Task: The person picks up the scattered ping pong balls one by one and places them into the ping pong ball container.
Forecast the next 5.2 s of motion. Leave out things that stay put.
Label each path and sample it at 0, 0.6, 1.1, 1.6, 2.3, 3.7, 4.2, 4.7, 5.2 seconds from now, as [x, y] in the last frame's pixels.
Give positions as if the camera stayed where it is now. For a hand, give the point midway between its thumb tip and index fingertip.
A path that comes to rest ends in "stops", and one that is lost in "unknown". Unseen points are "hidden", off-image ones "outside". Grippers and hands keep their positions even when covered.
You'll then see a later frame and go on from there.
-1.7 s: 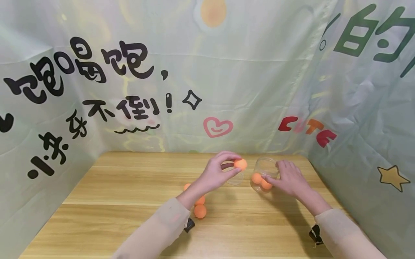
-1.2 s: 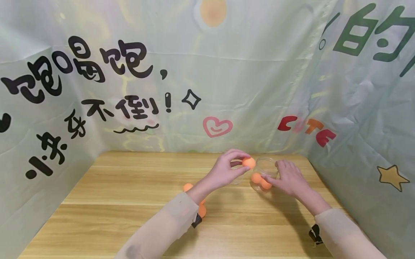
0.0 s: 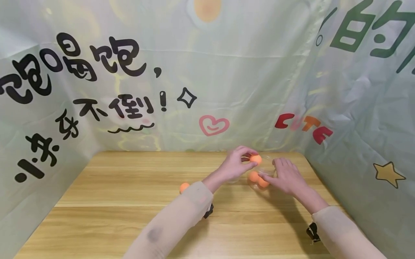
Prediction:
left hand: [263, 160] [266, 159] [267, 161] [265, 159] [259, 155] [211, 159] [194, 168] [188, 177] [189, 181]

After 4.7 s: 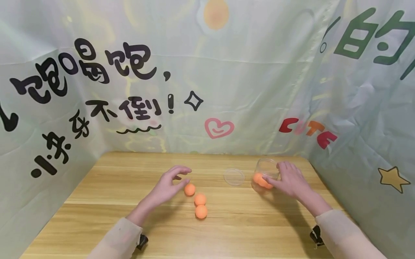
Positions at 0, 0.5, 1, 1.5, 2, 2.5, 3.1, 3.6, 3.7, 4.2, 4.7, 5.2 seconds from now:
orange ping pong ball: [189, 189] [189, 189] [190, 190] [190, 190] [190, 189] [191, 187] [197, 183] [204, 179] [206, 178] [212, 176] [220, 173] [228, 169]
left hand: [194, 177] [195, 181] [196, 188] [196, 191] [196, 190] [198, 187] [202, 183] [209, 179] [211, 179] [218, 176] [225, 172] [234, 168]

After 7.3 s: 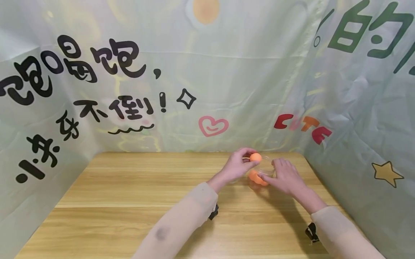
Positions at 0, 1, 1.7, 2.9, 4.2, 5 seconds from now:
orange ping pong ball: [255, 158] [261, 170] stops
left hand: [263, 157] [269, 159] [265, 156] [227, 159] [205, 206] [205, 216]

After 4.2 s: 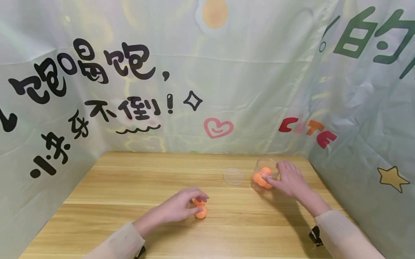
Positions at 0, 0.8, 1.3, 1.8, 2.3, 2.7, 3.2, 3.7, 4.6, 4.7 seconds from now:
orange ping pong ball: [201, 212] [201, 214] [201, 214] [201, 213] [203, 211] [207, 206] [214, 197] [221, 190] [228, 178] [230, 176]
left hand: [209, 206] [209, 216] [208, 217] [208, 217] [211, 215] [213, 209] [221, 199] [227, 192] [233, 178] [235, 176]

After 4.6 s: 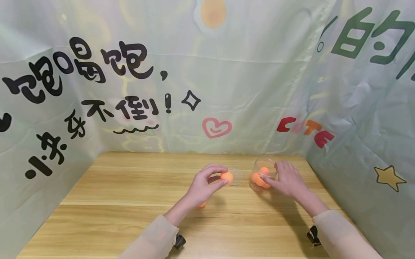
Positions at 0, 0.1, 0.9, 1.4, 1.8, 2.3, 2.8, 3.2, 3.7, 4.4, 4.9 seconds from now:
orange ping pong ball: [227, 178] [229, 176] [240, 167] [247, 161] [254, 157] [261, 156] [266, 159] [268, 163] [269, 167] [270, 173] [270, 173]
left hand: [232, 178] [233, 176] [246, 166] [253, 160] [260, 157] [268, 156] [274, 158] [276, 162] [276, 164] [273, 161] [267, 162]

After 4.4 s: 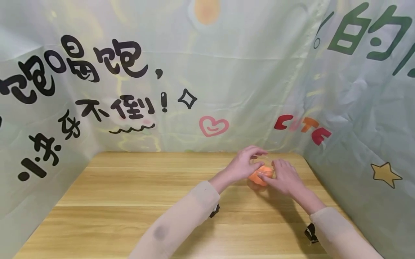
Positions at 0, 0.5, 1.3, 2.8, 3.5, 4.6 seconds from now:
orange ping pong ball: [200, 203] [200, 203] [200, 203] [200, 203] [199, 201] [207, 191]
left hand: [270, 159] [264, 161] [237, 172] [208, 193] [206, 202] [214, 192]

